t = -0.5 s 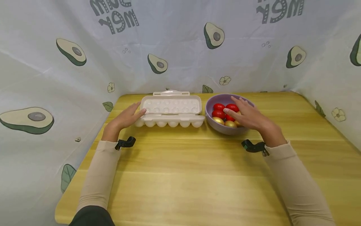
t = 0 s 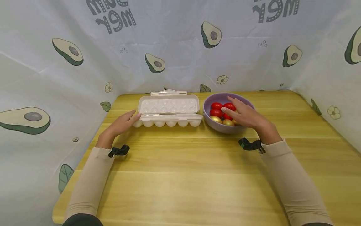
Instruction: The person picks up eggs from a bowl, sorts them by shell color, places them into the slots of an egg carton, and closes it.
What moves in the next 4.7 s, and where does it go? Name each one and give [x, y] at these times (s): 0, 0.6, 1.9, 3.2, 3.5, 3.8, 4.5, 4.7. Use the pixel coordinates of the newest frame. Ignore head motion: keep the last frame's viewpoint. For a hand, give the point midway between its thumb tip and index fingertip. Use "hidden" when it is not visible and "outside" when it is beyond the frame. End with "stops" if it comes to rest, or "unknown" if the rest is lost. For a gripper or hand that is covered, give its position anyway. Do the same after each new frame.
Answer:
left hand: [144, 112] [143, 118] [143, 122] [143, 122] unknown
right hand: [233, 104] [231, 104] [224, 116] [222, 119] [222, 118] [222, 118] [223, 114] [223, 113]

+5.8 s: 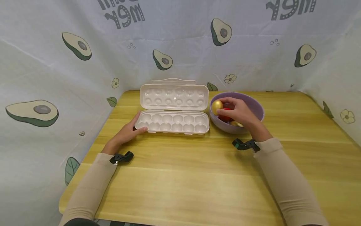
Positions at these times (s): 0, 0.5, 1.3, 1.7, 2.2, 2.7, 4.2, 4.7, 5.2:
gold egg: [217, 107] [212, 106] [206, 109] [205, 112] [204, 114] [203, 116] [201, 118] stops
right hand: [224, 107] [218, 106] [212, 109] [211, 113] [211, 114] [210, 117] [217, 109] [224, 110] [233, 114]

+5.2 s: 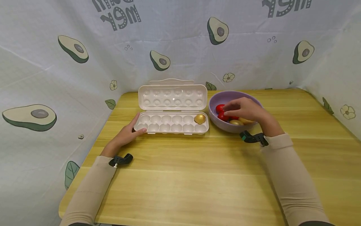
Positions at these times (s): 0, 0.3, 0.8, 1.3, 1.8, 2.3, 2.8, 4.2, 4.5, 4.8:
gold egg: [236, 122] [236, 122] [236, 122] [236, 122] [232, 122] [233, 122] [232, 121] [229, 116] [228, 115] [227, 112]
right hand: [232, 113] [236, 115] [239, 119] [237, 122] [235, 124] [236, 124] [236, 124] [234, 117] [234, 115] [232, 113]

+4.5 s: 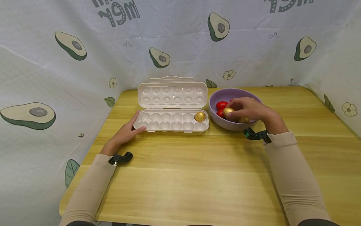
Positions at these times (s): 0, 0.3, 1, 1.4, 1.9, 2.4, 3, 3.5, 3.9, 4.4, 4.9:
gold egg: [229, 113] [227, 111] [223, 107] [220, 105] [214, 104] [206, 106] [202, 108] [196, 107] [193, 108] [192, 108] [191, 112]
right hand: [235, 113] [233, 111] [229, 106] [227, 104] [219, 103] [211, 105] [208, 106] [202, 106] [200, 107] [199, 106] [197, 111]

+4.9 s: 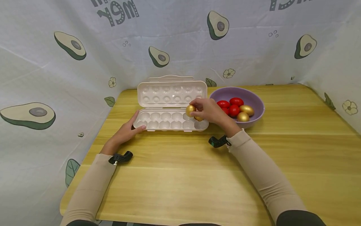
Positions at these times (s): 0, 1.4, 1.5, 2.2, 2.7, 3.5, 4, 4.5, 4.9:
right hand: [196, 110] [196, 112] [196, 112] [198, 109] [205, 105] [219, 101] [235, 98] [244, 96] [249, 97]

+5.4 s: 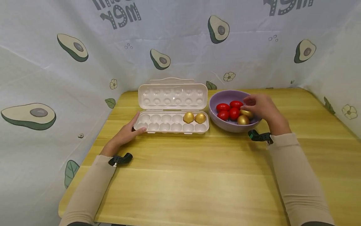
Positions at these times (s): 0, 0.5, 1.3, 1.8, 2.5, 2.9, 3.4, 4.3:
gold egg: [246, 114] [246, 114] [245, 113] [244, 112] [243, 110] [243, 109] [242, 108] [238, 105]
right hand: [250, 104] [249, 108] [249, 112] [249, 111] [249, 109] [247, 108] [247, 107] [244, 103]

